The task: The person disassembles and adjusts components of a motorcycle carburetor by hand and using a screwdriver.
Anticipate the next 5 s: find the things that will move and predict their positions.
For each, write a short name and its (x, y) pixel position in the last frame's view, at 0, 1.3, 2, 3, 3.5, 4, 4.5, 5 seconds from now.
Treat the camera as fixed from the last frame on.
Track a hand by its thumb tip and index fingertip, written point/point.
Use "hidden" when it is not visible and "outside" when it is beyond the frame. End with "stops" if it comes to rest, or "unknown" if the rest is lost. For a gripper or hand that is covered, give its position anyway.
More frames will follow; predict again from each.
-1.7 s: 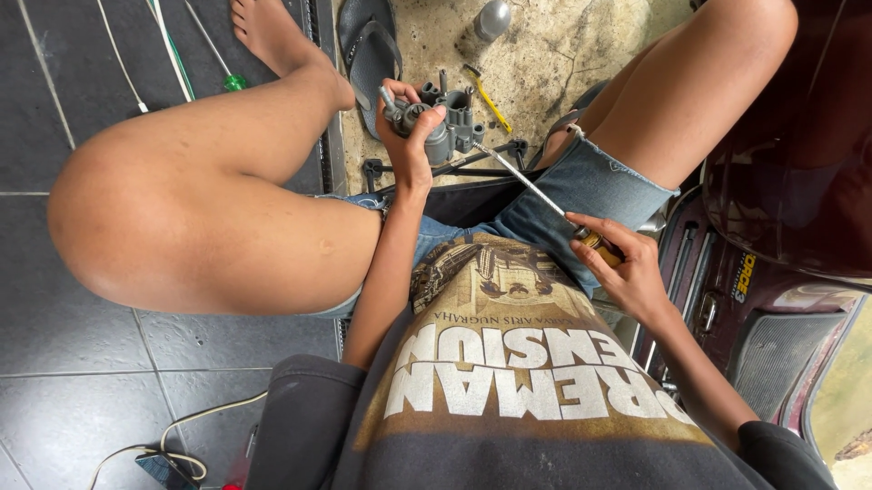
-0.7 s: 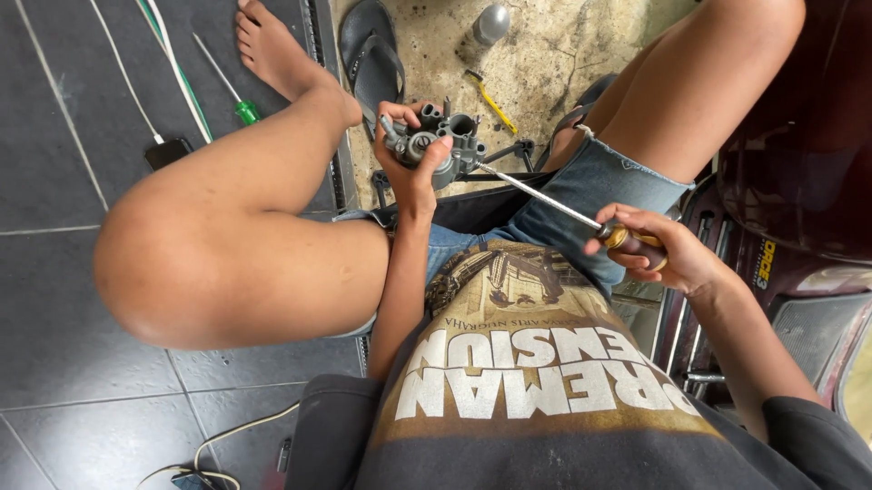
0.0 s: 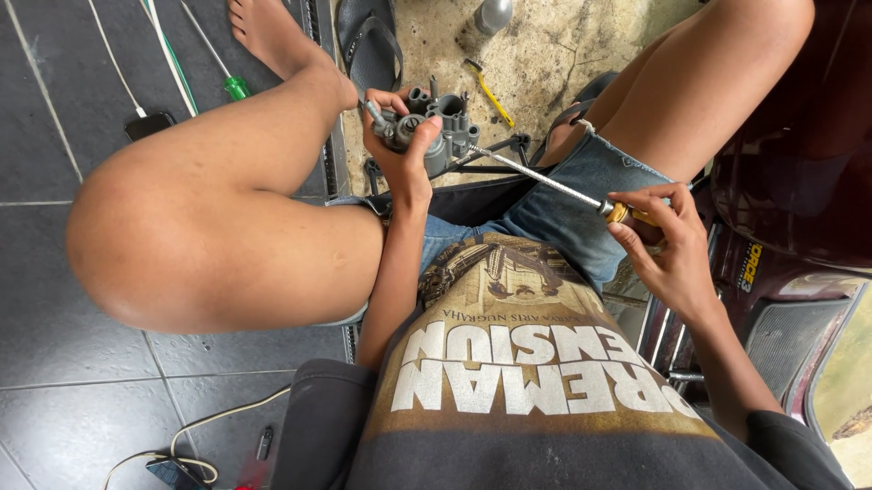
grey metal carburetor: (426, 128) (425, 129) (423, 129) (408, 130) stops
long screwdriver with yellow and brown handle: (572, 193) (576, 189) (575, 186) (575, 170) (578, 170) (578, 167) (577, 168) (572, 175)
left hand: (434, 121)/(403, 117) (431, 117)/(401, 119) (430, 118)/(400, 120) (412, 120)/(381, 124) stops
right hand: (612, 226)/(614, 198) (624, 232)/(646, 210) (639, 227)/(667, 196) (673, 189)/(665, 176) (664, 206)/(674, 145) (653, 217)/(671, 183) (680, 178)/(681, 138) (662, 208)/(643, 192)

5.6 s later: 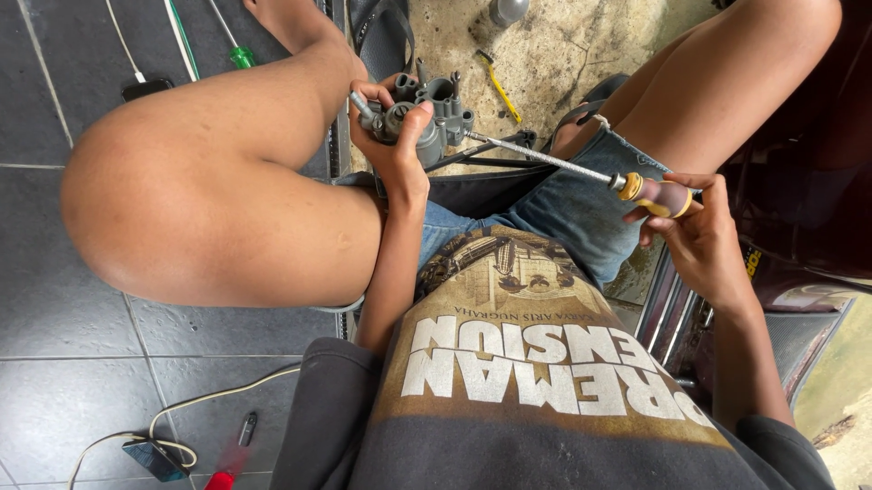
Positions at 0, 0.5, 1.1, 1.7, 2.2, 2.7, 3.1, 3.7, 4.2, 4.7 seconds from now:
long screwdriver with yellow and brown handle: (582, 170) (578, 172) (577, 180) (576, 184) (570, 192) (570, 185) (562, 220) (555, 201) (555, 208) (565, 196)
left hand: (424, 107)/(392, 113) (423, 108)/(390, 115) (423, 111)/(390, 115) (424, 108)/(392, 114) (425, 110)/(392, 114) (425, 112)/(392, 116) (436, 128)/(403, 115) (436, 121)/(400, 112) stops
right hand: (653, 220)/(668, 189) (670, 203)/(665, 189) (660, 207)/(646, 185) (648, 224)/(642, 212) (615, 259)/(631, 218) (611, 226)/(630, 199) (609, 236)/(580, 266) (587, 245)/(588, 233) (601, 234)/(586, 234) (611, 231)/(611, 222)

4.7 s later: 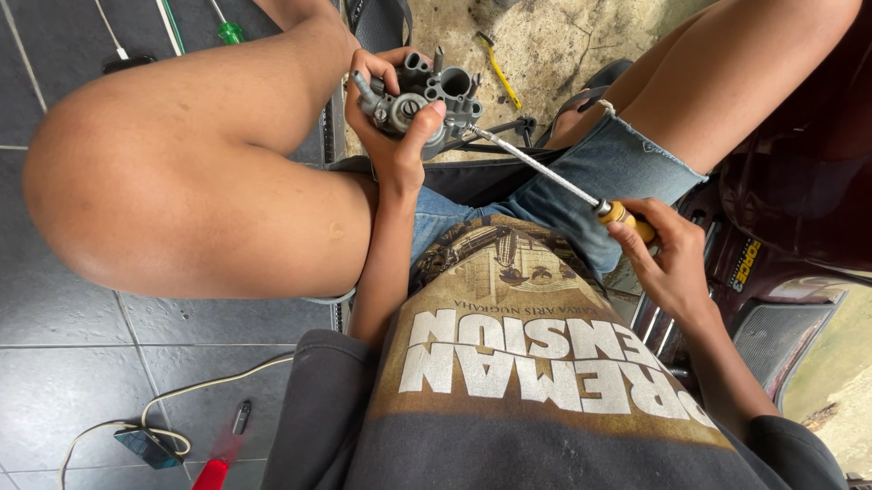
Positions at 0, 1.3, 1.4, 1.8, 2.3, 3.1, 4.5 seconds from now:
grey metal carburetor: (422, 103) (421, 104) (415, 105) (414, 98) (425, 59) (408, 66) (407, 77)
long screwdriver with yellow and brown handle: (565, 185) (557, 185) (572, 190) (618, 183) (628, 181) (617, 186) (626, 184)
left hand: (434, 103)/(397, 95) (433, 107)/(392, 100) (428, 104)/(386, 98) (429, 115)/(353, 85) (459, 71)/(385, 60) (435, 88)/(367, 66) (445, 94)/(371, 73)
right hand: (611, 222)/(611, 212) (619, 224)/(609, 210) (618, 250)/(636, 213) (660, 239)/(681, 204) (685, 240)/(722, 210) (658, 251)/(687, 216) (809, 197)/(672, 217)

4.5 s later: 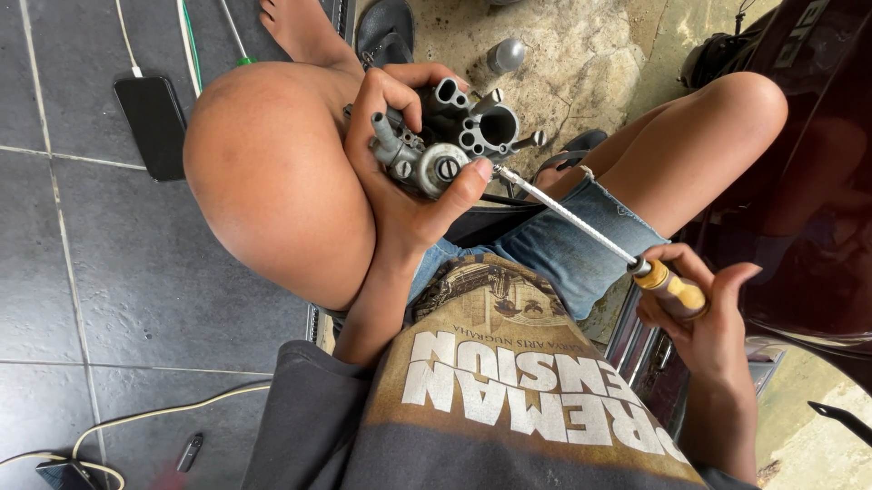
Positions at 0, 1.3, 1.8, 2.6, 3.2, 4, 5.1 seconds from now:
grey metal carburetor: (447, 142) (436, 143) (437, 144) (435, 146) (428, 149) (416, 153) (428, 143)
long screwdriver with yellow and brown handle: (604, 242) (582, 240) (581, 231) (580, 225) (575, 236) stops
left hand: (478, 159)/(416, 135) (465, 153)/(403, 131) (466, 156)/(403, 130) (466, 158)/(402, 132) (459, 162)/(395, 135) (444, 167)/(382, 141) (459, 156)/(395, 131)
right hand: (751, 267)/(641, 274) (623, 314)/(644, 277) (681, 261)/(641, 245) (657, 256)/(660, 229) (623, 287)/(623, 267) (633, 305)/(639, 268) (641, 287)/(634, 273)

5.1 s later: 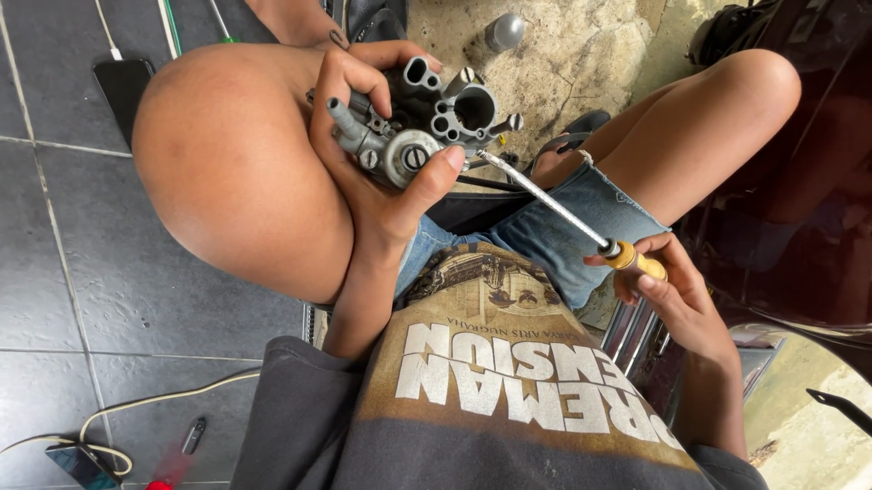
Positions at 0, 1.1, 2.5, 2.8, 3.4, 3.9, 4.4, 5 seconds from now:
grey metal carburetor: (420, 128) (416, 145) (445, 178) (447, 176) (452, 178) (468, 178) (462, 182) (461, 183)
long screwdriver with yellow and brown handle: (576, 222) (560, 230) (577, 228) (579, 231) (580, 232) (578, 226) (583, 241) (575, 234)
left hand: (453, 142)/(385, 115) (440, 155)/(371, 136) (453, 194)/(397, 163) (454, 195)/(397, 164) (462, 192)/(403, 166) (483, 194)/(422, 163) (480, 199)/(416, 170) (477, 199)/(415, 167)
right hand: (644, 275)/(637, 261) (622, 295)/(600, 258) (640, 291)/(661, 259) (676, 287)/(642, 265) (657, 293)/(655, 260) (690, 260)/(672, 252) (681, 297)/(620, 285) (658, 269)/(643, 256)

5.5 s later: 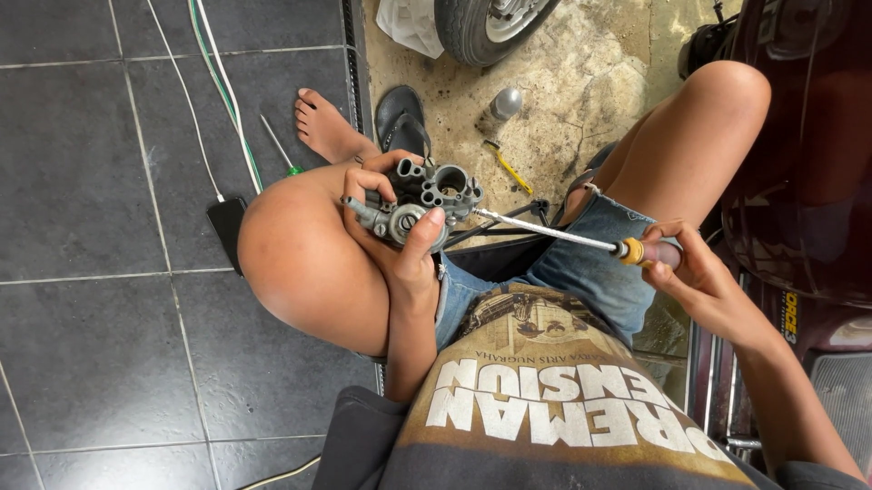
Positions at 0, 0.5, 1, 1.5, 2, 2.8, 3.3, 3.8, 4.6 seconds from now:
long screwdriver with yellow and brown handle: (583, 241) (581, 244) (570, 248) (570, 294) (563, 261) (531, 252) (534, 249) (535, 248) (546, 244)
left hand: (435, 211)/(392, 201) (432, 210)/(387, 204) (434, 207)/(388, 205) (440, 220)/(399, 204) (445, 210)/(392, 208) (442, 197)/(399, 203) (441, 192)/(398, 200) (452, 195)/(405, 202) (454, 194)/(409, 202)
right hand: (654, 266)/(643, 246) (619, 288)/(636, 264) (615, 286)/(600, 257) (604, 304)/(578, 317) (581, 277)/(578, 269) (527, 254)/(517, 238) (525, 252)/(514, 238) (528, 247)/(513, 235) (520, 233)/(509, 227)

